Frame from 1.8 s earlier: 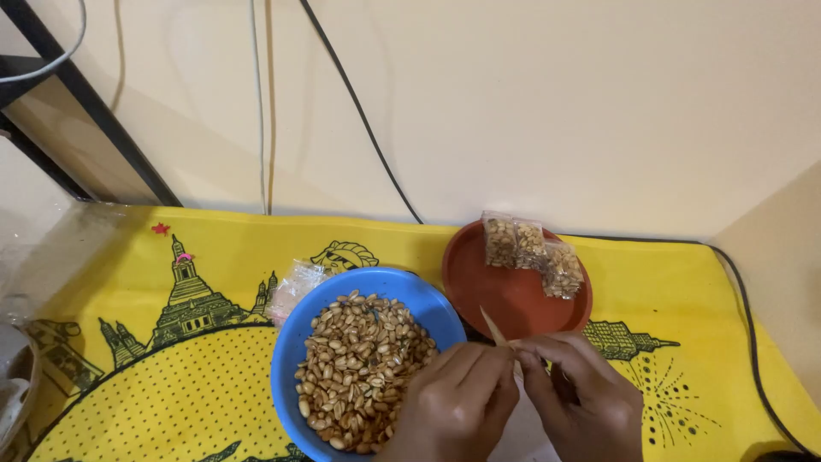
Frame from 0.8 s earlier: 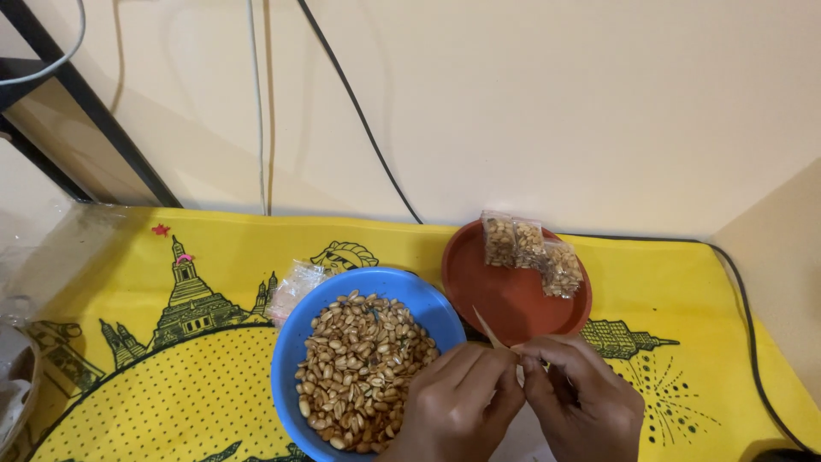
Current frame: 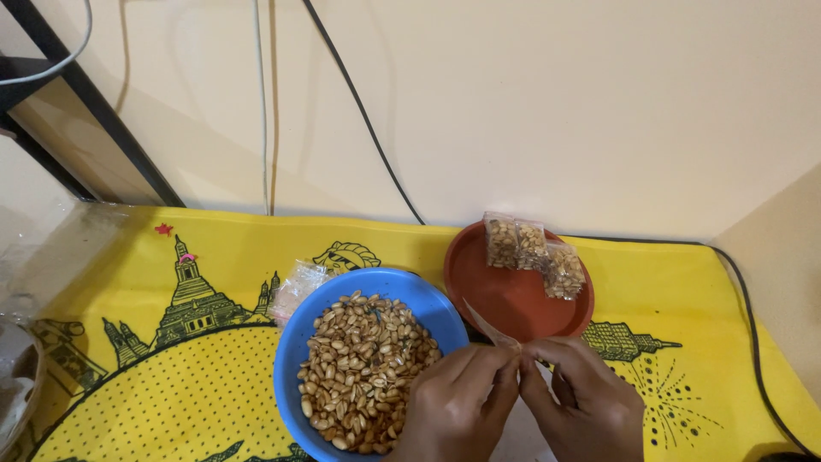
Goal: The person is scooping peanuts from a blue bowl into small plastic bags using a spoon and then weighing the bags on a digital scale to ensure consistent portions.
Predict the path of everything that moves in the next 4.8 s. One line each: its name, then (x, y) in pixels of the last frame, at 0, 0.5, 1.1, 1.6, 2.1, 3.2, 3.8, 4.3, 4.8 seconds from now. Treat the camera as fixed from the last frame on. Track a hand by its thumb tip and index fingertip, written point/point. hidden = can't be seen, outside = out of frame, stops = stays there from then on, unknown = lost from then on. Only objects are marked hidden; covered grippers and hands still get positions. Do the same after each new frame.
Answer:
small clear plastic bag: (493, 329) (488, 331) (490, 334) (500, 334) (502, 317) (266, 254) (249, 292) hidden hidden
metal spoon: hidden hidden hidden (572, 382) (577, 396) (644, 401) (633, 393) (628, 402) (624, 412)
left hand: (514, 360)/(517, 358) (510, 359)/(513, 362) (514, 363)/(516, 361) (511, 360)/(515, 357) (493, 354)/(484, 347) (232, 251)/(245, 263) (233, 290)/(227, 278) (297, 301)/(280, 293) (282, 302)/(281, 290)
right hand: (528, 357)/(525, 357) (527, 355)/(524, 357) (527, 363)/(528, 368) (530, 361)/(525, 363) (505, 370)/(522, 344) (588, 355)/(585, 333) (591, 345)/(573, 326) (627, 357)/(595, 324) (637, 365)/(601, 327)

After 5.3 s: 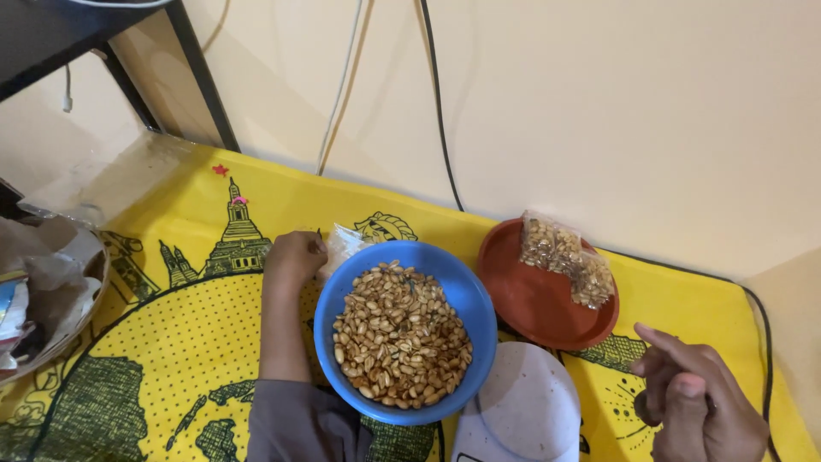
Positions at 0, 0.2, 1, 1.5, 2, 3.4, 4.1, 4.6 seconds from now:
small clear plastic bag: (341, 248) (343, 247) (389, 210) (532, 286) (556, 325) (535, 309) (542, 341) (522, 325)
metal spoon: (645, 406) (643, 408) (608, 381) (592, 368) (596, 365) (571, 356) (593, 386) (647, 356)
left hand: (321, 255)/(326, 256) (323, 245)/(319, 262) (391, 223)/(382, 214) (534, 308)/(495, 257) (561, 355)/(560, 318) (530, 321)/(516, 330) (557, 386)/(568, 328) (543, 358)/(542, 299)
right hand: (685, 373)/(645, 329) (682, 371)/(645, 333) (622, 365)/(576, 337) (554, 323)/(544, 322) (553, 331)/(554, 345) (539, 341)/(544, 358) (590, 345)/(556, 353) (766, 372)/(680, 350)

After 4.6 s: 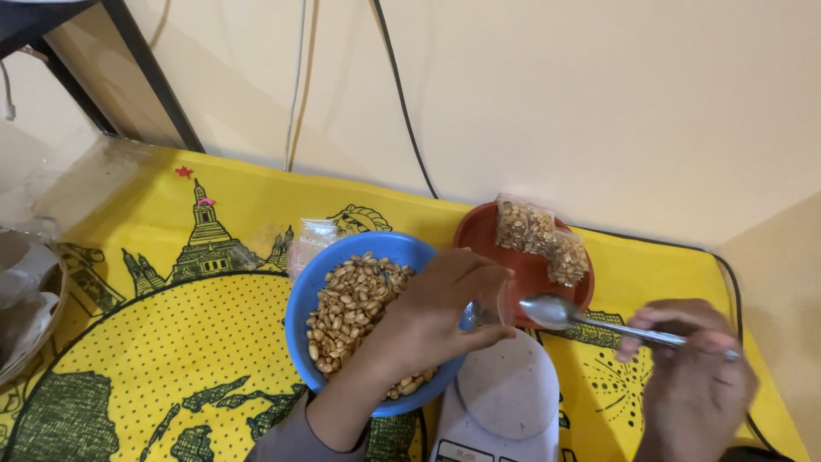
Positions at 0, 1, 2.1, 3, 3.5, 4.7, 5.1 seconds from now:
small clear plastic bag: (491, 305) (462, 314) (379, 318) (382, 316) (372, 302) (381, 308) (375, 300)
metal spoon: (613, 327) (547, 335) (446, 331) (451, 305) (423, 331) (435, 315) (444, 303)
left hand: (513, 337)/(509, 278) (478, 325)/(482, 303) (397, 319)/(391, 296) (397, 324)/(393, 300) (389, 311)/(383, 279) (394, 321)/(392, 286) (392, 317)/(383, 279)
right hand: (722, 333)/(645, 318) (526, 330)/(504, 323) (462, 312)/(453, 322) (490, 306)/(471, 304) (434, 333)/(427, 329) (457, 325)/(448, 315) (470, 311)/(464, 304)

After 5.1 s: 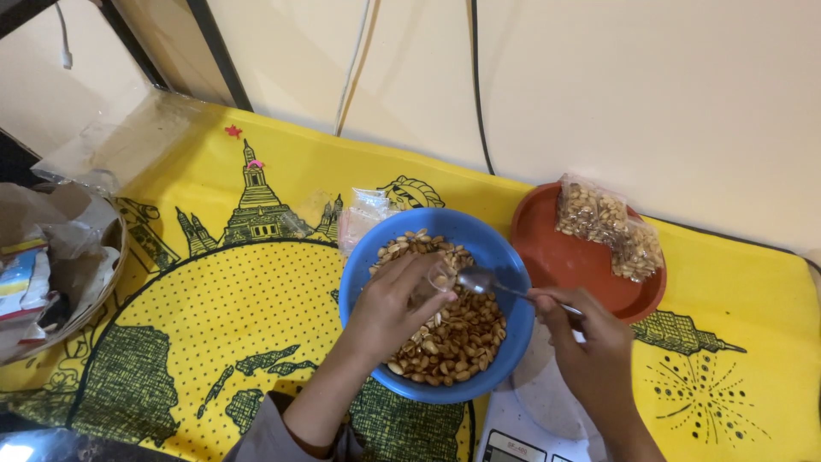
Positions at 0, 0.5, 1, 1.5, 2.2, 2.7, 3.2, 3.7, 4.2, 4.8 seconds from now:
small clear plastic bag: (435, 281) (435, 283) (425, 273) (443, 297) (426, 275) (419, 268) (445, 295) (469, 328) (458, 320) (471, 314)
metal spoon: (512, 291) (448, 340) (499, 317) (493, 312) (442, 338) (466, 331) (517, 303) (487, 341) (518, 314) (535, 324)
left hand: (452, 300)/(445, 259) (449, 297)/(444, 263) (438, 286)/(435, 254) (459, 315)/(458, 269) (446, 291)/(435, 249) (442, 287)/(424, 236) (465, 320)/(457, 268) (472, 336)/(476, 308) (475, 356)/(476, 271) (462, 330)/(465, 277)
right hand: (542, 303)/(533, 294) (463, 336)/(452, 335) (532, 306)/(517, 313) (511, 330)/(506, 314) (456, 342)/(446, 337) (498, 314)/(481, 319) (561, 308)/(545, 304) (490, 355)/(488, 334) (539, 315)/(541, 305) (562, 337)/(562, 325)

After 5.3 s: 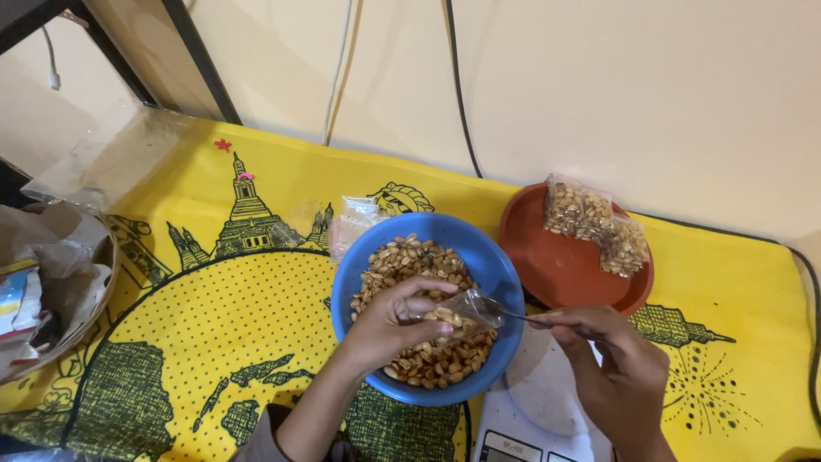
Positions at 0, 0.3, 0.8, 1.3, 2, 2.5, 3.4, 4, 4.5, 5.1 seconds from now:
small clear plastic bag: (459, 317) (463, 322) (422, 350) (409, 304) (405, 301) (407, 300) (406, 299) (409, 305) (433, 334) (429, 334)
metal spoon: (520, 317) (516, 332) (480, 343) (494, 318) (474, 332) (517, 301) (479, 337) (512, 312) (516, 303) (498, 316)
left hand: (447, 329)/(455, 288) (452, 336)/(461, 299) (437, 327)/(429, 329) (408, 276)/(422, 269) (402, 264)/(412, 264) (406, 267)/(416, 267) (407, 268)/(414, 269) (416, 273)/(421, 276) (442, 297)/(450, 297) (441, 293)/(458, 306)
right hand: (555, 329)/(557, 314) (535, 336)/(531, 324) (505, 353)/(498, 336) (522, 310)/(510, 308) (491, 310)/(484, 322) (541, 285)/(529, 292) (486, 318)/(481, 332) (535, 294)/(522, 300) (544, 295)/(534, 299) (530, 319)/(518, 314)

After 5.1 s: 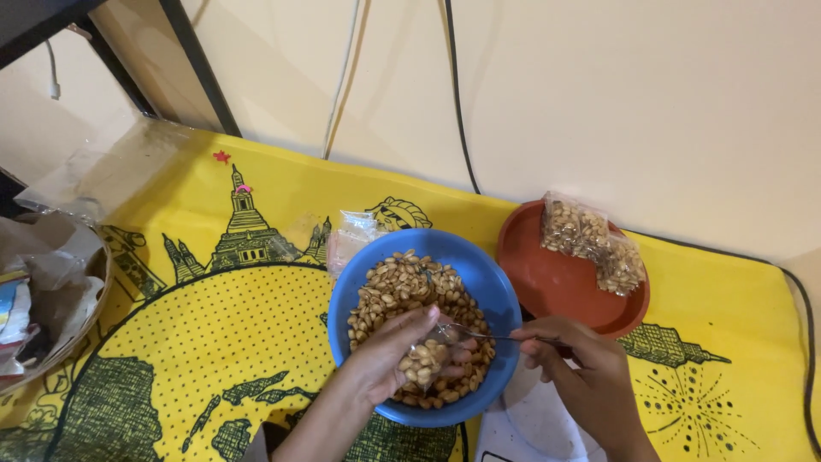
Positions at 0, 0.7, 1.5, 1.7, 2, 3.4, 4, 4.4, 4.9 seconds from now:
small clear plastic bag: (427, 354) (424, 346) (400, 315) (399, 314) (400, 318) (384, 305) (384, 305) (414, 333) (424, 349)
metal spoon: (498, 338) (519, 317) (456, 354) (461, 353) (500, 334) (462, 349) (441, 360) (510, 321) (505, 328)
left hand: (440, 313)/(457, 326) (439, 307)/(448, 316) (385, 276)/(410, 281) (386, 277)/(409, 280) (394, 277)/(412, 279) (358, 276)/(385, 276) (367, 275)/(390, 268) (412, 293)/(433, 298) (436, 312)/(451, 322)
right hand: (530, 341)/(517, 335) (554, 326)/(539, 324) (472, 337)/(464, 346) (485, 329)/(475, 342) (534, 311)/(518, 330) (490, 342)/(475, 341) (470, 338)/(459, 346) (555, 311)/(532, 314) (554, 346)/(543, 336)

